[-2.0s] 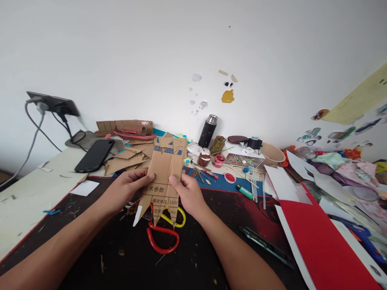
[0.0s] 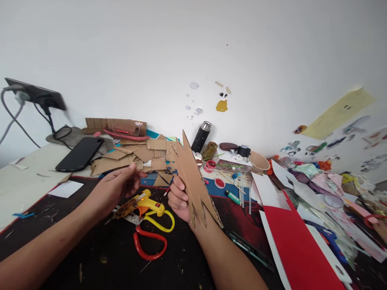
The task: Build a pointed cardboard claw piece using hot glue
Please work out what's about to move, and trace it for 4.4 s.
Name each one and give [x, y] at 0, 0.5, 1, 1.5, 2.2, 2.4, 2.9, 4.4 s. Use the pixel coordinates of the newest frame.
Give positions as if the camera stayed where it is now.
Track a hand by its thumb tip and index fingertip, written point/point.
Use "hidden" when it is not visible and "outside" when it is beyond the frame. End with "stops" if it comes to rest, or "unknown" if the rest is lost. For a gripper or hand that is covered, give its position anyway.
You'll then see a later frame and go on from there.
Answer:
zigzag-pointed printed cardboard piece: [193, 184] [163, 184] [155, 188] [155, 193] stops
left hand: [142, 162]/[145, 177] [143, 164]/[145, 178] [152, 178]/[150, 179] [154, 184]/[154, 181] [155, 185]/[155, 178] [155, 186]/[155, 177] [153, 186]/[154, 178] [155, 191]/[153, 187]
right hand: [179, 175]/[181, 188] [174, 168]/[164, 177] [166, 175]/[164, 191] [159, 180]/[156, 185] [152, 188]/[150, 188] [151, 189]/[152, 192] stops

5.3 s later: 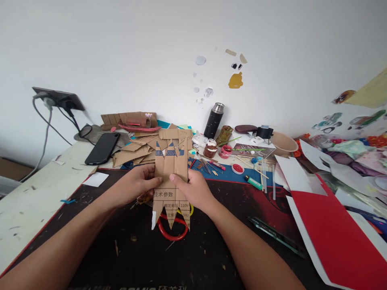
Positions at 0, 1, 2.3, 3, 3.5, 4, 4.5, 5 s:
zigzag-pointed printed cardboard piece: [171, 182] [171, 182] [171, 181] [166, 171] [167, 174] [167, 181] [168, 181] [164, 185]
left hand: [170, 180]/[169, 178] [170, 182]/[169, 178] [169, 184]/[171, 175] [164, 169]/[166, 157] [167, 174]/[169, 159] [169, 174]/[168, 172] [169, 169]/[168, 168] [163, 163]/[162, 163]
right hand: [169, 176]/[172, 180] [169, 176]/[170, 180] [170, 175]/[169, 175] [212, 141]/[193, 150] [178, 161]/[174, 172] [168, 177]/[170, 184] [168, 177]/[170, 183] [165, 182]/[171, 189]

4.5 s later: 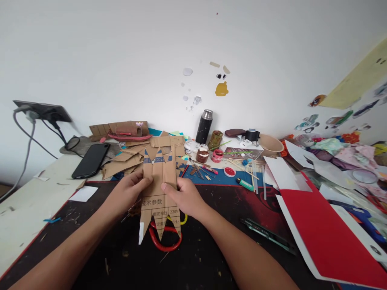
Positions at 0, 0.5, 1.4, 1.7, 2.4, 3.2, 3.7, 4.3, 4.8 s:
zigzag-pointed printed cardboard piece: [160, 189] [157, 194] [151, 194] [151, 193] [153, 195] [165, 187] [158, 175] [161, 176] [163, 175]
left hand: [160, 178]/[160, 176] [155, 172]/[154, 172] [148, 170]/[143, 171] [147, 171]/[144, 171] [152, 171]/[148, 170] [163, 190]/[165, 179] [156, 182]/[156, 169] [160, 182]/[158, 171] [163, 186]/[163, 178]
right hand: [160, 186]/[162, 191] [157, 192]/[164, 197] [187, 154]/[173, 169] [188, 153]/[174, 168] [196, 150]/[178, 164] [170, 169]/[170, 179] [183, 159]/[173, 172] [186, 155]/[170, 172] [161, 179]/[162, 183]

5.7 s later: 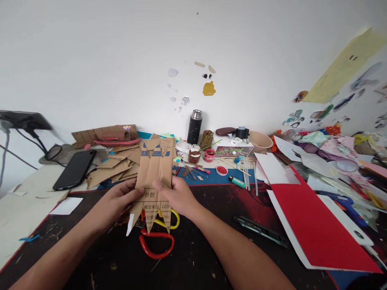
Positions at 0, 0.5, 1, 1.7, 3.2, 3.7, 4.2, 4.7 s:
zigzag-pointed printed cardboard piece: [154, 184] [152, 184] [152, 185] [153, 185] [155, 185] [150, 191] stops
right hand: [151, 181]/[151, 183] [149, 188]/[149, 192] [149, 189]/[151, 195] [151, 188]/[153, 193] [152, 188]/[152, 189] [148, 196]/[147, 197] [147, 194]/[145, 194] [148, 187]/[150, 186]

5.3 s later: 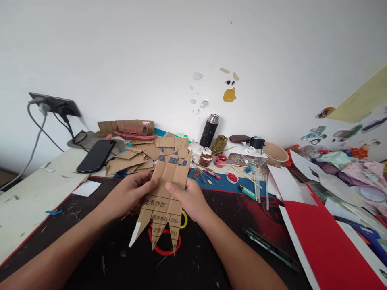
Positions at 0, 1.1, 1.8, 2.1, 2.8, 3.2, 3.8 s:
zigzag-pointed printed cardboard piece: [166, 194] [168, 191] [170, 190] [170, 192] [170, 190] [170, 188] [177, 182]
right hand: [162, 184]/[162, 179] [163, 185]/[163, 182] [165, 184]/[163, 181] [165, 183]/[164, 179] [165, 185]/[164, 180] [166, 183]/[165, 180] [184, 167]/[181, 166]

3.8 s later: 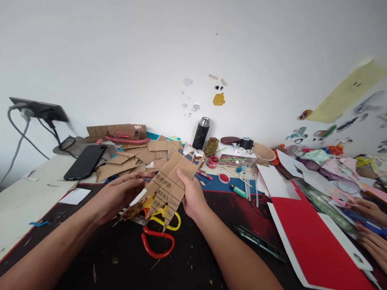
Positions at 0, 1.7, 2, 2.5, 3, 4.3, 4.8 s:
zigzag-pointed printed cardboard piece: [170, 184] [129, 194] [144, 194] [149, 196] [150, 199] [149, 194] [154, 194]
left hand: [151, 180]/[153, 177] [132, 162]/[130, 167] [145, 165]/[137, 177] [159, 182]/[157, 180] [162, 187]/[159, 187] unknown
right hand: [176, 169]/[174, 168] [160, 178]/[153, 183] [166, 175]/[162, 186] [161, 180]/[166, 189] [163, 178]/[168, 187] [167, 174]/[171, 183] [168, 174]/[171, 183]

